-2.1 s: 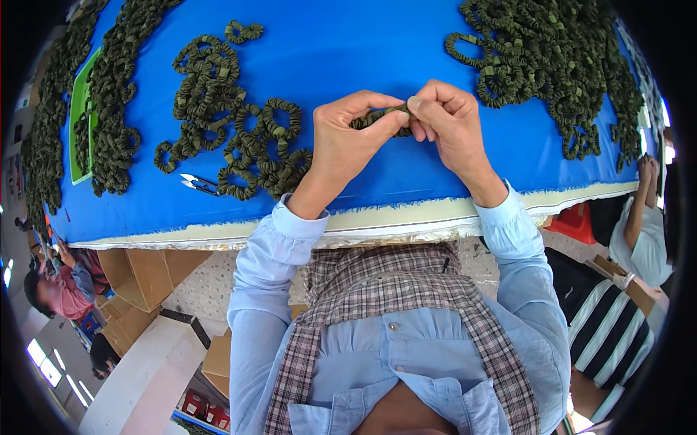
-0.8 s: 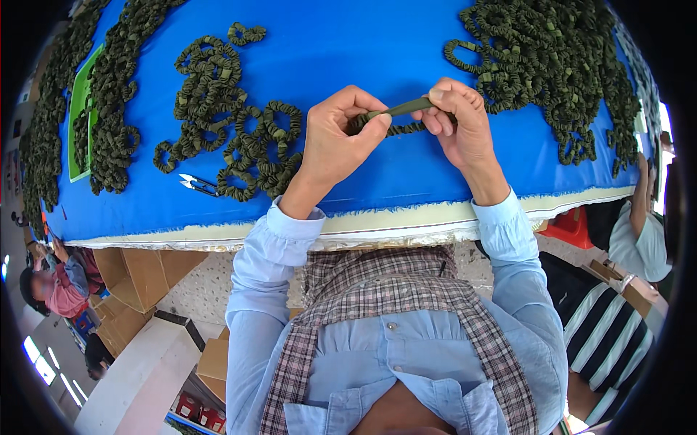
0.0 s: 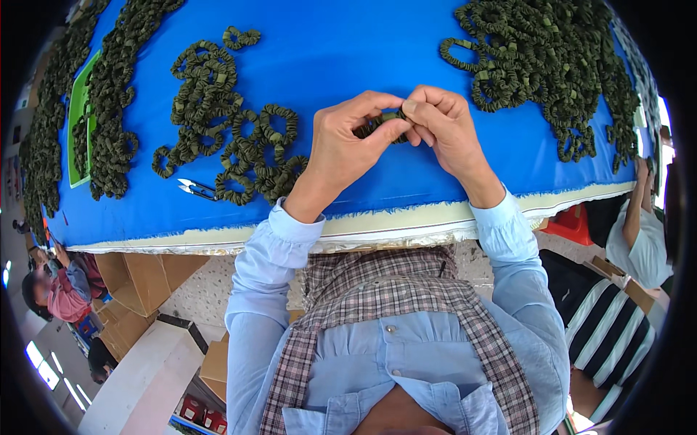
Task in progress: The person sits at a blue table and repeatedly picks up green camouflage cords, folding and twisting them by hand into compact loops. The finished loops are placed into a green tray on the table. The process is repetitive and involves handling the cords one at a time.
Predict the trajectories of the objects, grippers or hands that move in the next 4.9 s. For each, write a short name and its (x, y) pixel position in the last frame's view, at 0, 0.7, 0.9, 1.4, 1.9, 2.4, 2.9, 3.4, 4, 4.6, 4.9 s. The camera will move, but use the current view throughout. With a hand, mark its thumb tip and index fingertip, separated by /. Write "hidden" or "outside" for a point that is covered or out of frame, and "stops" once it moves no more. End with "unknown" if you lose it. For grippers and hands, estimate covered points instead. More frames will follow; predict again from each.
left hand: (408, 127)/(400, 110) (383, 108)/(387, 96) (370, 99)/(380, 103) (407, 121)/(400, 107) (365, 114)/(381, 102) (392, 112)/(387, 115) (372, 107)/(372, 119) (394, 122)/(387, 111) (369, 113)/(381, 102) (375, 118)/(376, 111) (369, 112)/(375, 92)
right hand: (410, 103)/(413, 121) (404, 111)/(406, 130) (426, 89)/(423, 115) (407, 102)/(412, 127) (405, 108)/(411, 133) (407, 100)/(412, 129) (387, 123)/(384, 114) (412, 100)/(405, 80) (421, 98)/(417, 107) (420, 101)/(419, 111) (402, 113)/(396, 125)

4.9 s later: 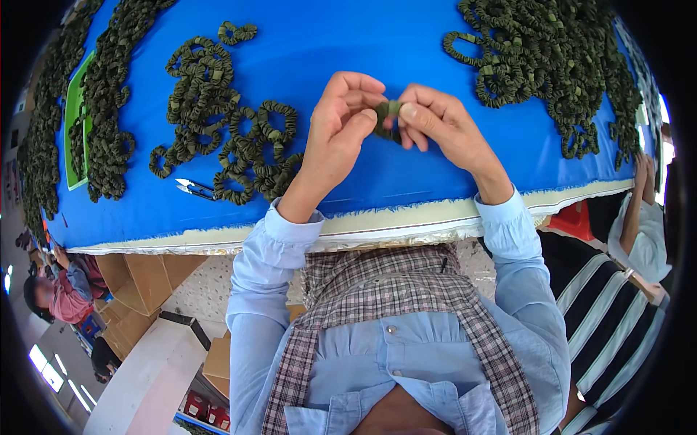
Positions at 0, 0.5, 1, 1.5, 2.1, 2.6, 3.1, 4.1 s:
green ruched fabric loop: (389, 119) (388, 121) (379, 126) (379, 129) (384, 121) (398, 126) (402, 126) (388, 124)
left hand: (371, 108)/(376, 87) (355, 104)/(365, 93) (392, 125)/(385, 116) (401, 135)/(398, 115) (392, 125)/(385, 112) (383, 122)/(377, 105) (384, 119)/(382, 113) (394, 124)/(382, 117)
right hand: (405, 110)/(399, 122) (427, 97)/(424, 114) (423, 105)/(422, 119) (406, 116)/(405, 127) (421, 103)/(421, 115) (404, 118)/(397, 119) (405, 114)/(403, 117) (401, 113)/(402, 118)

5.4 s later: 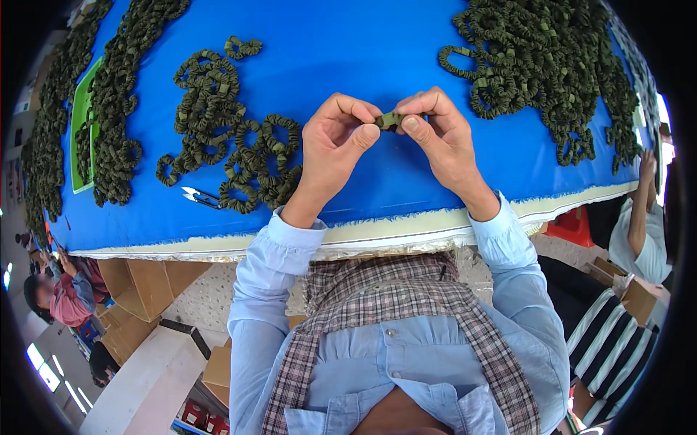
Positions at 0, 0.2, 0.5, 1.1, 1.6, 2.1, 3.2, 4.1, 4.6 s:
green ruched fabric loop: (391, 122) (388, 121) (381, 124) (372, 122) (377, 127) (380, 123) (382, 123) hidden hidden
left hand: (380, 129)/(368, 118) (383, 126)/(369, 109) (378, 128)/(372, 108) (378, 128)/(368, 115) (384, 131)/(376, 122) (376, 120)/(372, 104) (383, 125)/(379, 105) (412, 161)/(409, 113) (451, 273)/(455, 263)
right hand: (409, 118)/(404, 115) (407, 116)/(400, 106) (403, 117)/(401, 107) (398, 126)/(401, 118) (401, 125)/(405, 124) (390, 114)/(383, 105) (395, 118)/(395, 100) (516, 73)/(519, 67) (301, 69)/(307, 66)

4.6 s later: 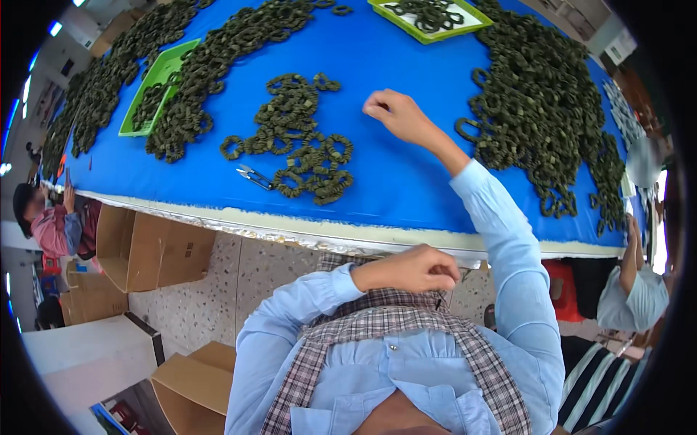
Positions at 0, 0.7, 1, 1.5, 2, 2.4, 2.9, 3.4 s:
green ruched fabric loop: (326, 83) (379, 148) (408, 155) (411, 157) (414, 171) (414, 175) (411, 170) (415, 176)
left hand: (450, 283)/(453, 279) (362, 134)/(363, 127) (391, 132)/(398, 127) (383, 127)/(387, 125) (414, 150)/(412, 148) (408, 154)/(408, 149) (386, 140)/(388, 136) (404, 145)/(398, 137)
right hand: (367, 109)/(370, 109) (392, 154)/(399, 143) (434, 151)/(428, 152) (447, 147)/(434, 143) (427, 155)/(421, 144) (426, 158)/(422, 151) (422, 166)/(424, 161) (416, 170)/(419, 162)

